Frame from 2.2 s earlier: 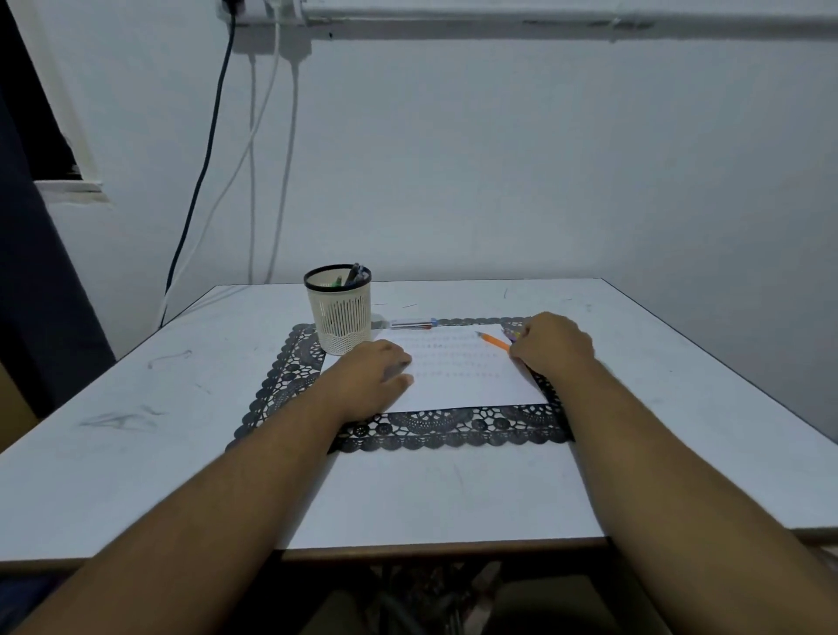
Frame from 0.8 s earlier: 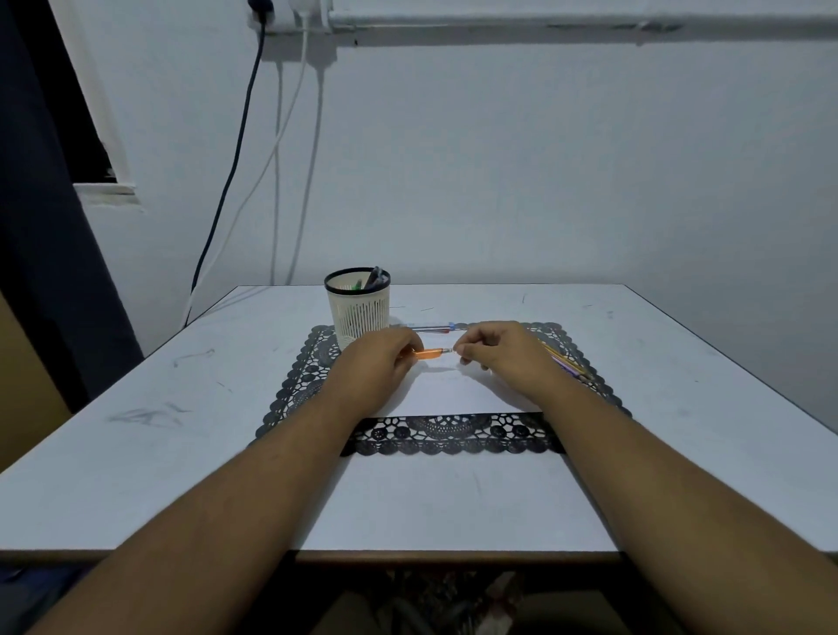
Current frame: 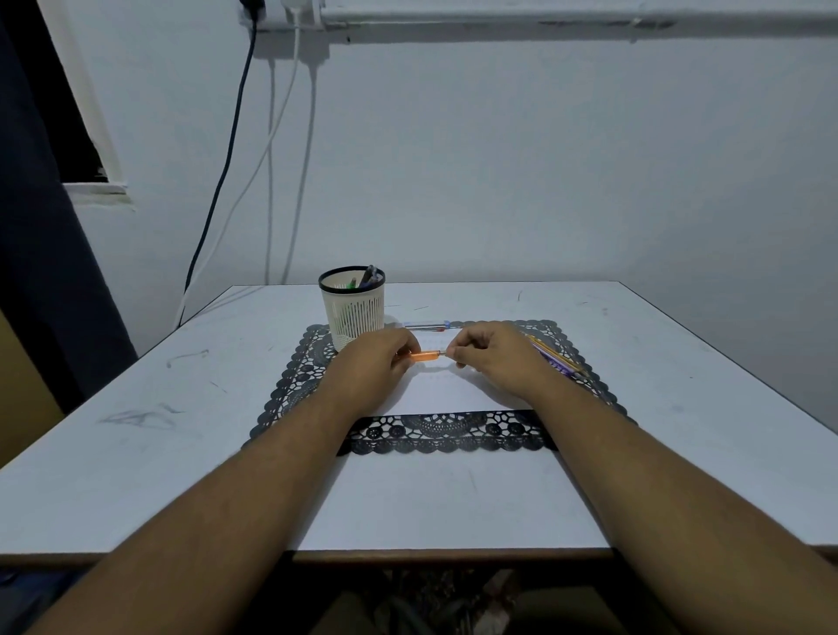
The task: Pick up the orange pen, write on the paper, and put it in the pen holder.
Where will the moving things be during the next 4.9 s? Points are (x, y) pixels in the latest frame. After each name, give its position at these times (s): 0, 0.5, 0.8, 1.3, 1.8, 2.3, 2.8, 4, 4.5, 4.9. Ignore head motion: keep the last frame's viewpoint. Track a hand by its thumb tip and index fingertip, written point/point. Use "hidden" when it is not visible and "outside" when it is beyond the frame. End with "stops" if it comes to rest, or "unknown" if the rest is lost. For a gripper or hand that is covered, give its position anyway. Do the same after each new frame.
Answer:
orange mechanical pencil: (414, 356) (412, 371) (414, 375) (416, 376) (420, 377) (422, 377) (425, 382) (431, 375) (430, 375) (424, 374)
clear lead case with blue cap: (427, 326) (427, 326) (427, 326) (427, 326) (427, 326) (427, 326) (427, 326) (427, 326) (428, 323) (441, 313)
left hand: (409, 357)/(416, 354) (411, 368)/(417, 364) (413, 374)/(421, 370) (417, 373)/(422, 369) (419, 377)/(425, 372) (421, 375)/(426, 371) (422, 381)/(431, 375) (422, 370)/(420, 368) (419, 370)/(421, 372) (415, 349)/(417, 322)
right hand: (452, 350)/(452, 358) (445, 359)/(443, 366) (459, 354)/(457, 362) (461, 376)/(459, 377) (456, 376)/(452, 376) (457, 375)/(456, 376) (455, 373)/(455, 376) (459, 324)/(449, 314) (453, 328)/(446, 324) (459, 316)/(455, 308)

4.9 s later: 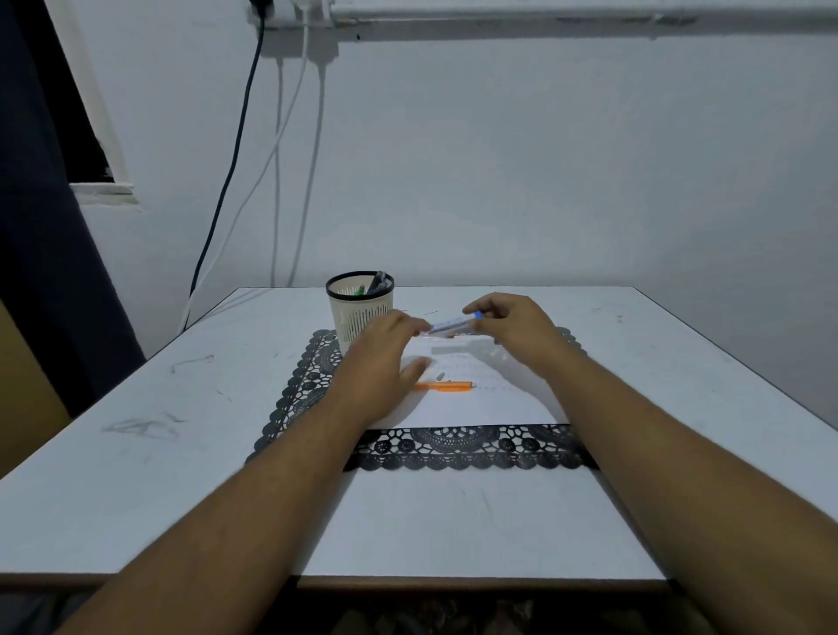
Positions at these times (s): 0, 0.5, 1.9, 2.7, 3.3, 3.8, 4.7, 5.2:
clear lead case with blue cap: (453, 323) (430, 342) (425, 335) (419, 341) stops
left hand: (425, 359)/(427, 331) (425, 353)/(421, 334) (427, 343)/(432, 326) (417, 350)/(420, 333) (415, 347)/(414, 355) (418, 349)/(419, 353) (419, 351)/(424, 335) (417, 349)/(417, 333)
right hand: (471, 324)/(467, 316) (449, 344)/(440, 330) (447, 341)/(443, 342) (450, 336)/(449, 339) (450, 324)/(450, 325) (458, 323)/(453, 319) (450, 323)/(447, 317) (497, 292)/(496, 291)

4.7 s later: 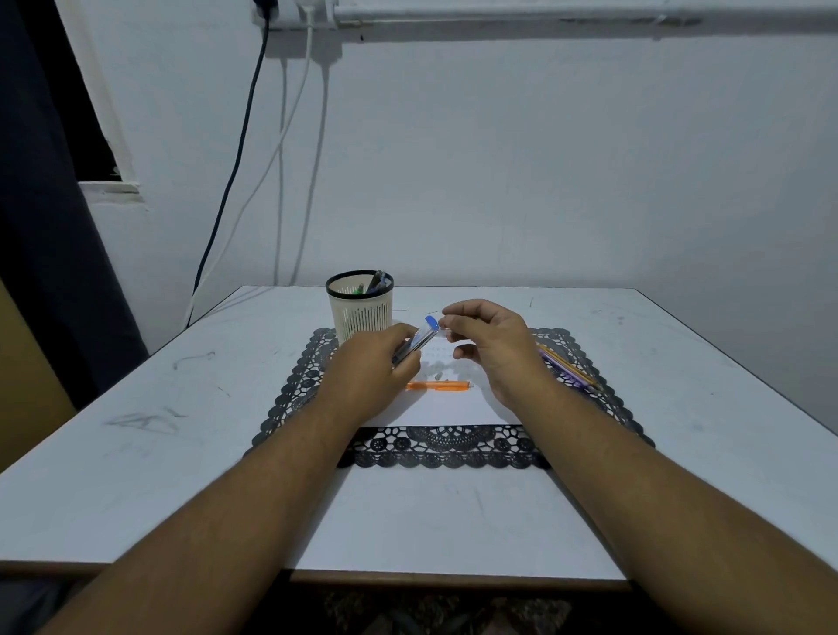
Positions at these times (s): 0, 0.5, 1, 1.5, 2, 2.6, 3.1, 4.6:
orange mechanical pencil: (433, 386) (433, 386) (433, 386) (433, 386) (433, 386) (433, 386) (433, 386) (434, 350)
clear lead case with blue cap: (416, 339) (412, 335) (367, 301) (357, 302) (368, 304) (434, 324) (463, 335) (440, 332)
thin pencil lead: (440, 325) hidden hidden hidden (485, 326) (501, 322) (517, 323) (479, 324)
left hand: (415, 349)/(421, 334) (414, 348)/(414, 332) (381, 305)/(371, 273) (368, 306)/(363, 271) (380, 297)/(381, 284) (436, 323)/(435, 328) (442, 331)/(460, 305) (420, 355)/(428, 355)
right hand: (447, 323)/(443, 317) (494, 292)/(493, 291) (493, 304)/(492, 304) (482, 309)/(481, 309) (482, 309)/(480, 309) (500, 306)/(498, 305) (519, 309)/(515, 308) (492, 311)/(496, 302)

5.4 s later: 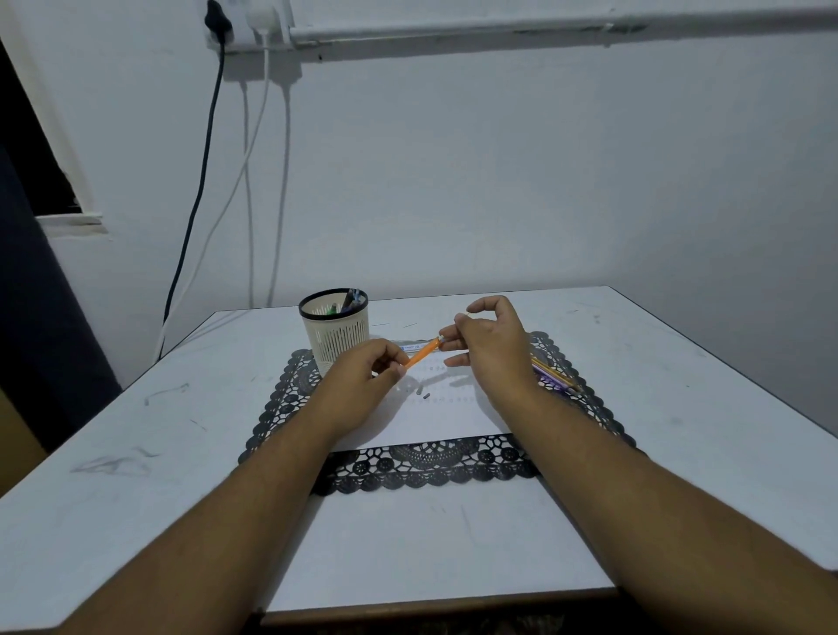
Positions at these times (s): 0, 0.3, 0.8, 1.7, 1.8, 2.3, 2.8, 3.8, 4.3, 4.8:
right hand: (461, 316)/(468, 312) (457, 316)/(461, 312) (463, 313)/(460, 311) (455, 321)/(460, 310) (457, 322)/(461, 311) (461, 312)/(466, 304) (456, 318)/(461, 310) (440, 327)/(434, 341) (419, 385)/(424, 389) (416, 386)/(425, 391)

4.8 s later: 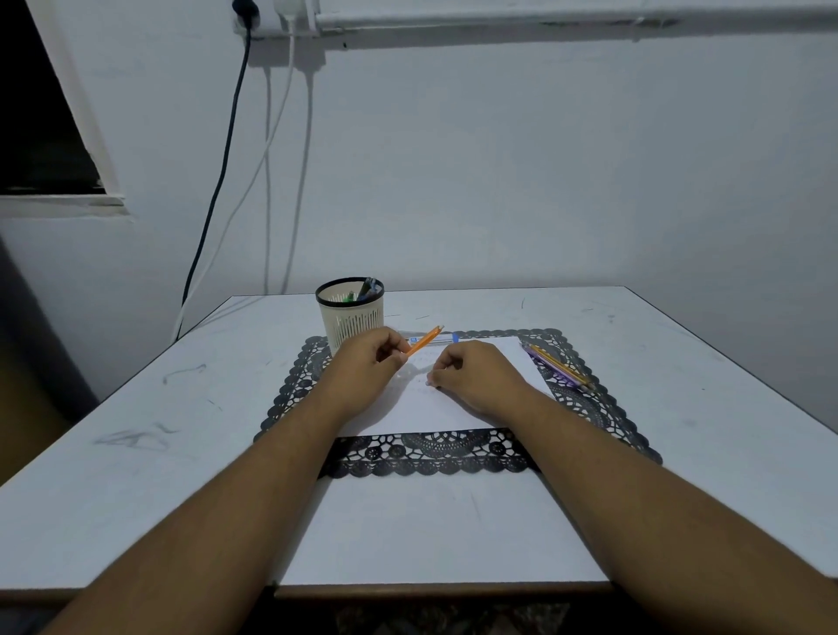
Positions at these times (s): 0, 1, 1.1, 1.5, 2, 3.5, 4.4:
small silver pencil cap: (431, 381) (431, 381) (431, 381) (431, 381) (431, 381) (451, 350) (457, 350)
tiny pencil eraser plug: (436, 386) (453, 339) (451, 339) (449, 343) (450, 350) stops
right hand: (429, 377)/(437, 381) (463, 338)/(450, 339) (463, 337)/(449, 336) (458, 341)/(449, 339) (454, 346)/(451, 345) (462, 349)/(459, 357) (464, 348)/(462, 353)

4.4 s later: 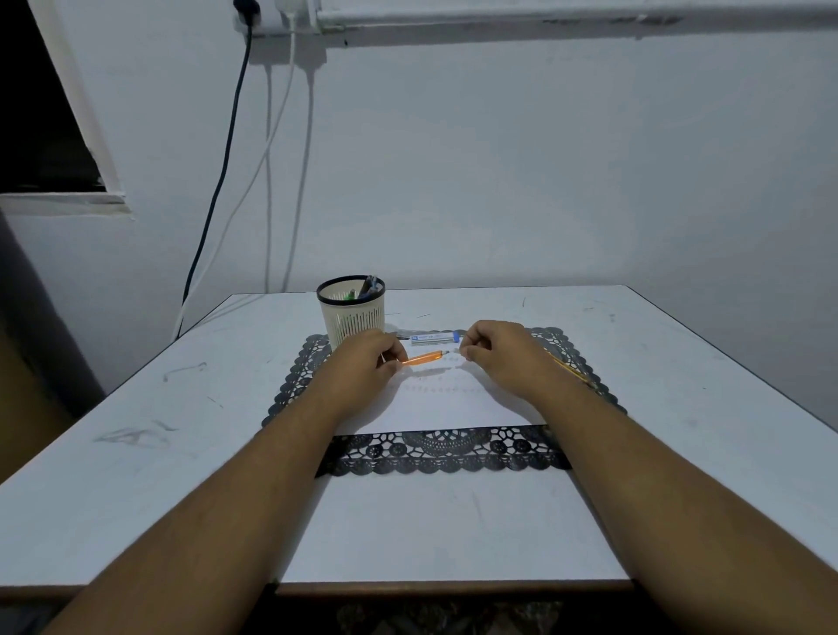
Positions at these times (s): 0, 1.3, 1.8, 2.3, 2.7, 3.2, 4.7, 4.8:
orange mechanical pencil: (412, 360) (424, 357) (428, 347) (460, 325) (486, 321) (479, 325) stops
small silver pencil cap: (458, 350) hidden hidden (480, 276) (523, 282) (514, 287) (514, 291) (511, 293)
left hand: (398, 358)/(404, 361) (407, 361)/(412, 361) (408, 353)/(415, 350) (425, 368)/(430, 365) (437, 367)/(438, 370) stops
right hand: (465, 348)/(463, 353) (453, 344)/(450, 345) (449, 323)/(443, 343) (472, 296)/(456, 296) (518, 281)/(508, 309) (507, 287)/(502, 314) stops

